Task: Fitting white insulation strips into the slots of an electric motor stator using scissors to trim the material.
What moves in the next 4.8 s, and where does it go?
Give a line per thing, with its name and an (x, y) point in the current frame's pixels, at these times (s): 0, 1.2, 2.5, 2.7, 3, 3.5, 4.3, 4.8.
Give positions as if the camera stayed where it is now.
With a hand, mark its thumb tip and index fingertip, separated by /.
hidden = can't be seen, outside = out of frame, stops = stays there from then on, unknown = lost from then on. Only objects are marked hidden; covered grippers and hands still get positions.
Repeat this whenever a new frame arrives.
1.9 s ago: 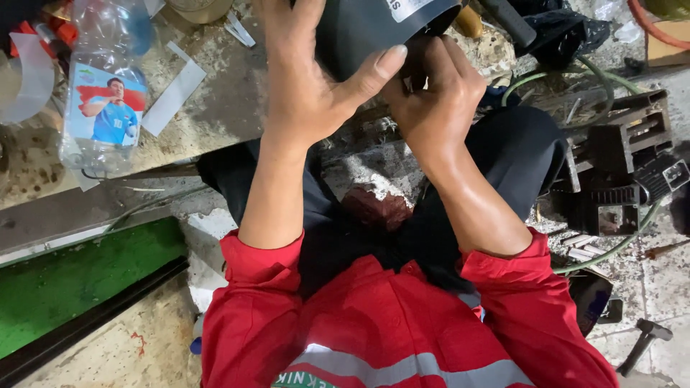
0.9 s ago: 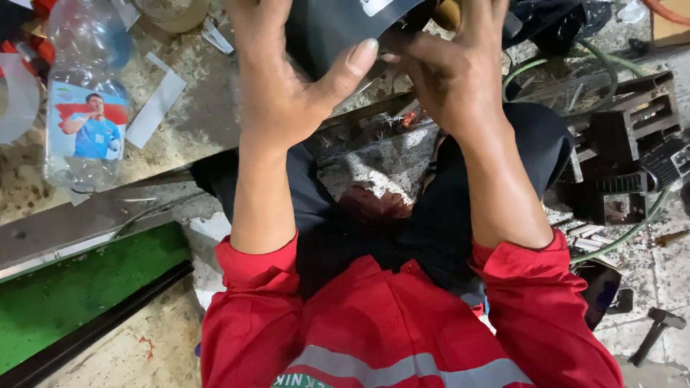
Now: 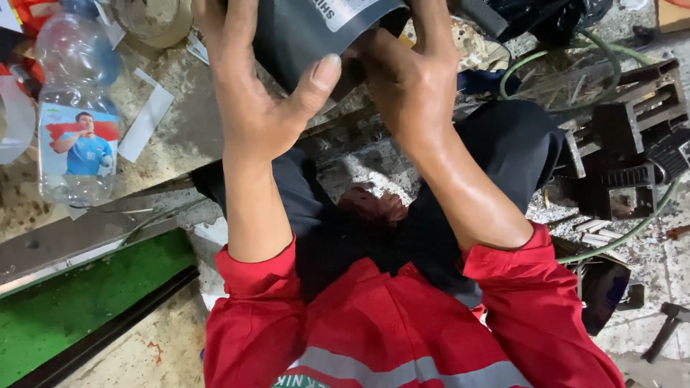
dark grey motor stator housing: (321, 32) (269, 74) stops
clear plastic bottle with blue label: (78, 113) (67, 155) (54, 125) (69, 127) (55, 129) (56, 135) stops
wide curled white insulation sheet: (15, 119) (15, 119) (15, 119) (15, 119) (15, 119) (15, 119) outside (218, 166)
flat rectangular white insulation strip: (146, 124) (146, 124) (146, 124) (146, 124) (146, 124) (141, 134) (178, 130) (178, 130)
left hand: (331, 62)/outside (97, 136)/(103, 108) outside (5, 95)/(12, 120) (68, 94)/outside (220, 161)/(172, 124) outside (148, 191)/(85, 211)
right hand: (365, 28)/(357, 28) outside outside outside outside outside outside outside

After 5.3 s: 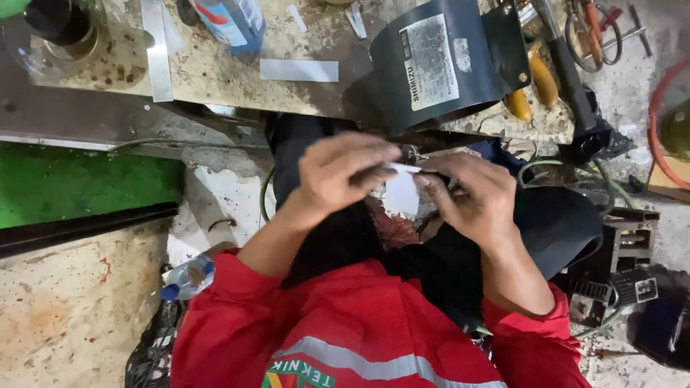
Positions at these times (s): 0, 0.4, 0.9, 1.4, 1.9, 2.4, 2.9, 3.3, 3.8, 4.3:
wide curled white insulation sheet: (401, 185) (483, 159) (488, 157) (494, 153) (472, 164) (485, 162) (478, 160) (474, 158) (470, 157) (486, 149)
small white insulation offcut: hidden hidden hidden (361, 131) (436, 156) (380, 85) (325, 17) stops
narrow folded white slot liner: (356, 19) (356, 19) (356, 19) (356, 19) (356, 19) (356, 19) (356, 19) (356, 19) (365, 26) (371, 62)
left hand: (395, 171)/(392, 156) (382, 138)/(370, 54) (382, 141)/(374, 64) (366, 132)/(361, 122) (440, 167)/(443, 159) (313, 39)/(313, 7) (302, 52)/(306, 1) (327, 67)/(327, 13) (328, 24)/(350, 12) (363, 70)/(357, 59)
right hand: (416, 174)/(420, 165) (505, 160)/(510, 145) (508, 156)/(511, 144) (516, 150)/(520, 143) (494, 154)/(496, 151) (504, 161)/(512, 145) (495, 155)/(500, 144) (491, 153)/(497, 140) (487, 148)/(492, 139) (507, 149)/(514, 144)

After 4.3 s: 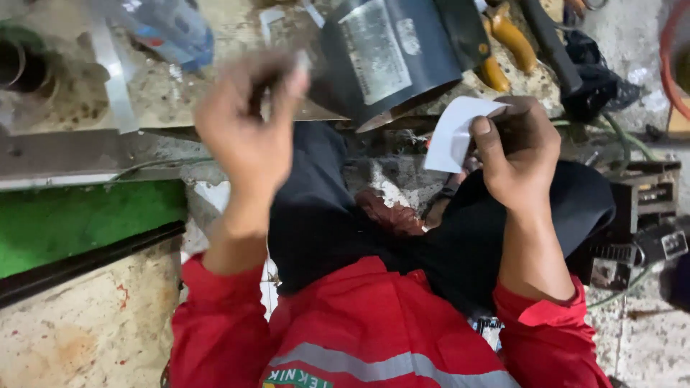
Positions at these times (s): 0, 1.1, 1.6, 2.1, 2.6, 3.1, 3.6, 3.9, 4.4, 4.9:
wide curled white insulation sheet: (457, 129) (482, 131) (492, 114) (508, 138) (509, 131) (512, 128) (506, 132) (487, 160) (464, 149) (479, 132)
narrow folded white slot liner: (302, 61) hidden hidden hidden hidden hidden hidden hidden hidden (461, 154)
left hand: (297, 71)/(292, 59) (462, 155)/(465, 147) (469, 142)/(466, 128) (473, 144)/(469, 125) (475, 141)/(469, 119) (472, 138)/(464, 121) (468, 140)/(462, 123) (461, 154)/(457, 150) (447, 161)/(443, 160) (452, 163)/(451, 155)
right hand: (481, 125)/(490, 118) (483, 137)/(503, 129) (486, 129)/(499, 138) (489, 139)/(489, 129) (485, 142)/(491, 126) (481, 140)/(491, 136) (475, 144)/(485, 137) (467, 156)/(481, 144) (574, 45)/(594, 30) unknown

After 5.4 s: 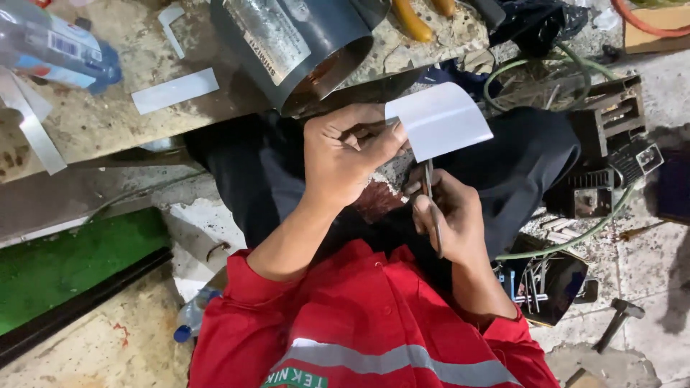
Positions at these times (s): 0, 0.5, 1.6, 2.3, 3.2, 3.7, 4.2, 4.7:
wide curled white insulation sheet: (438, 120) (438, 109) (413, 95) (418, 111) (433, 125) (419, 109) (402, 98) (403, 104)
narrow folded white slot liner: hidden hidden (411, 129) hidden hidden (412, 121) (402, 107) (405, 113)
large scissors with orange-wrapped handle: (430, 189) (431, 178) (427, 173) (502, 103) (504, 120) (504, 127) (415, 177) (418, 179)
left hand: (405, 126)/(395, 119) (405, 131)/(395, 125) (418, 138)/(407, 136) (411, 148)/(403, 137) (421, 149)/(410, 137) (408, 130)/(404, 118) (396, 113)/(387, 107) (397, 121)/(389, 118)
right hand: (414, 195)/(408, 197) (417, 190)/(410, 194) (415, 190)/(409, 191) (432, 125)/(447, 124) (431, 136)/(451, 136) (450, 146)/(443, 149) (404, 206)/(388, 202) (407, 200)/(394, 201)

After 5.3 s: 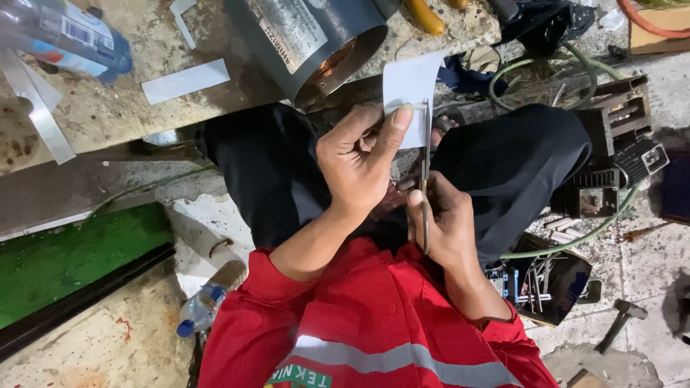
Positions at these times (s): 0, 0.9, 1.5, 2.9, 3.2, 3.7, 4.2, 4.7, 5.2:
wide curled white insulation sheet: (411, 95) (414, 107) (434, 115) (411, 102) (407, 98) (405, 101) (421, 117) (420, 120) (415, 136)
narrow folded white slot liner: (414, 107) (415, 115) hidden (413, 91) (410, 89) (408, 92) (425, 106) (426, 109) (419, 129)
large scissors with orange-wrapped handle: (426, 170) (425, 163) (499, 150) (425, 188) (417, 180) (419, 183) (423, 187) (423, 185) (424, 174)
left hand: (408, 115)/(402, 117) (406, 121)/(402, 127) (432, 129)/(420, 129) (407, 100)/(397, 90) (406, 95)/(395, 84) (401, 98)/(392, 91) (419, 114)/(407, 110) (422, 116)/(411, 114) (416, 135)/(405, 137)
right hand: (413, 190)/(402, 194) (411, 188)/(403, 182) (429, 156)/(450, 159) (404, 219)/(394, 221) (405, 210)/(393, 217) (410, 212)/(395, 219) (413, 194)/(399, 201) (414, 193)/(403, 197) (406, 193)/(405, 187)

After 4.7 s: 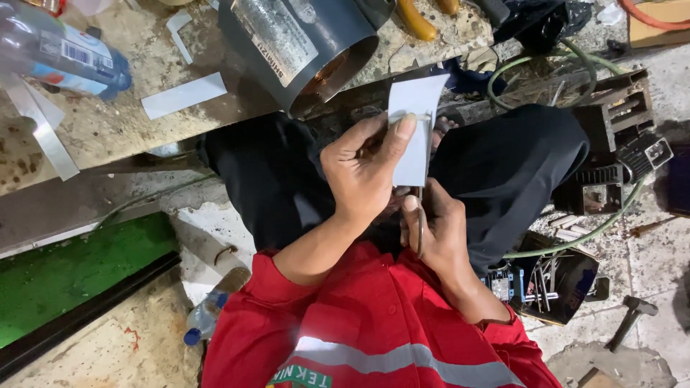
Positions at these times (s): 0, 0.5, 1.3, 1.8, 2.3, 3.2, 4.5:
wide curled white insulation sheet: (414, 127) (410, 143) (409, 157) (385, 143) (407, 161) (408, 175) (401, 163)
narrow folded white slot liner: (419, 116) (413, 135) (415, 141) (388, 119) (412, 139) (422, 140) (410, 123)
large scissors with orange-wrapped handle: (422, 190) (421, 178) (426, 175) (424, 184) (485, 170) (513, 165) (514, 153)
left hand: (416, 124)/(405, 121) (411, 142)/(400, 144) (413, 144)/(400, 135) (378, 121)/(374, 122) (406, 140)/(394, 127) (418, 140)/(404, 133) (410, 126)/(399, 123)
right hand: (412, 199)/(401, 202) (404, 199)/(403, 192) (405, 194)/(399, 187) (408, 211)/(402, 205) (401, 184)/(435, 185) (435, 162)/(462, 157) (446, 158)/(454, 158)

